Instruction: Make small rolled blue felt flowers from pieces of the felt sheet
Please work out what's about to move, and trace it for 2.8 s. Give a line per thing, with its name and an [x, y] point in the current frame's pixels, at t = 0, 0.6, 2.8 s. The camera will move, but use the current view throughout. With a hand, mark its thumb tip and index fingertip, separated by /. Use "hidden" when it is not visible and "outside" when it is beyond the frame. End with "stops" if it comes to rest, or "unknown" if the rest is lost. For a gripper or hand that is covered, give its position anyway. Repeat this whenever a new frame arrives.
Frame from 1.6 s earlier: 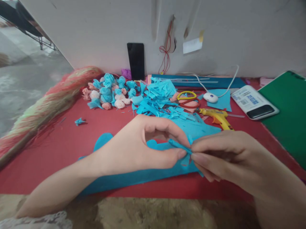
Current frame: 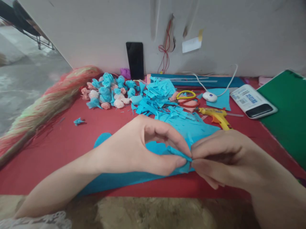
small blue felt petal piece: [182, 158] [182, 145] [171, 130]
left hand: [179, 162]/[190, 161] [188, 154]/[192, 151] [179, 131]/[168, 134]
right hand: [185, 160]/[215, 187] [186, 152]/[214, 180] unknown

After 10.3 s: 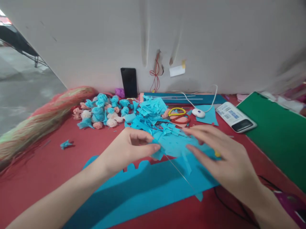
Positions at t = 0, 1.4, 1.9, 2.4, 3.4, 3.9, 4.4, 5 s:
small blue felt petal piece: [158, 149] [161, 159] [163, 164] [164, 165] [164, 163] [162, 161] [163, 162] [165, 164]
thin wooden stick: [177, 169] [173, 162] [170, 160] [171, 161] [170, 158] [168, 157] [168, 157] [170, 160]
left hand: [163, 146]/[152, 156] [165, 160]/[160, 168] [169, 164]/[170, 170] [172, 165]/[173, 172] [170, 161]/[170, 171] [169, 161]/[166, 169] [169, 162]/[167, 168] [170, 164]/[167, 173]
right hand: [190, 140]/[185, 130] [181, 151]/[183, 169] [171, 169]/[184, 197] [172, 170]/[187, 199] [183, 179]/[177, 173] [171, 191]/[164, 177] [189, 165]/[181, 170] [171, 167]/[177, 188]

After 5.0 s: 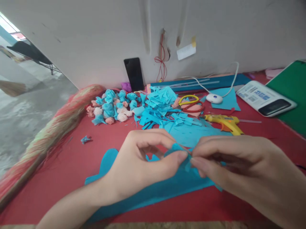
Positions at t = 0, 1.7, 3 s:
small blue felt petal piece: [181, 155] [189, 168] [187, 163]
right hand: [189, 157]/[197, 179] [191, 172]/[200, 188] [189, 180]/[187, 191]

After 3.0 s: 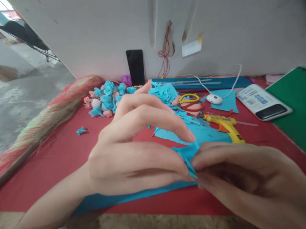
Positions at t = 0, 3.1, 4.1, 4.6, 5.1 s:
small blue felt petal piece: [189, 157] [207, 176] [196, 155] [194, 152] [190, 152]
right hand: [189, 174]/[186, 185] [196, 162]/[193, 168] [183, 156]/[181, 166] [186, 160]/[189, 172] [185, 162]/[186, 179]

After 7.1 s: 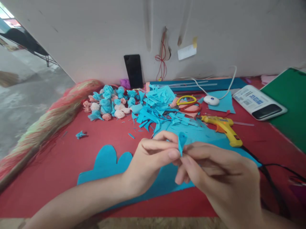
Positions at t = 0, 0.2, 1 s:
small blue felt petal piece: [182, 142] [182, 143] [163, 125]
left hand: [179, 153]/[181, 159] [178, 153]/[182, 158] [168, 137]/[167, 146]
right hand: [179, 155]/[177, 168] [179, 156]/[178, 170] [220, 130]/[217, 123]

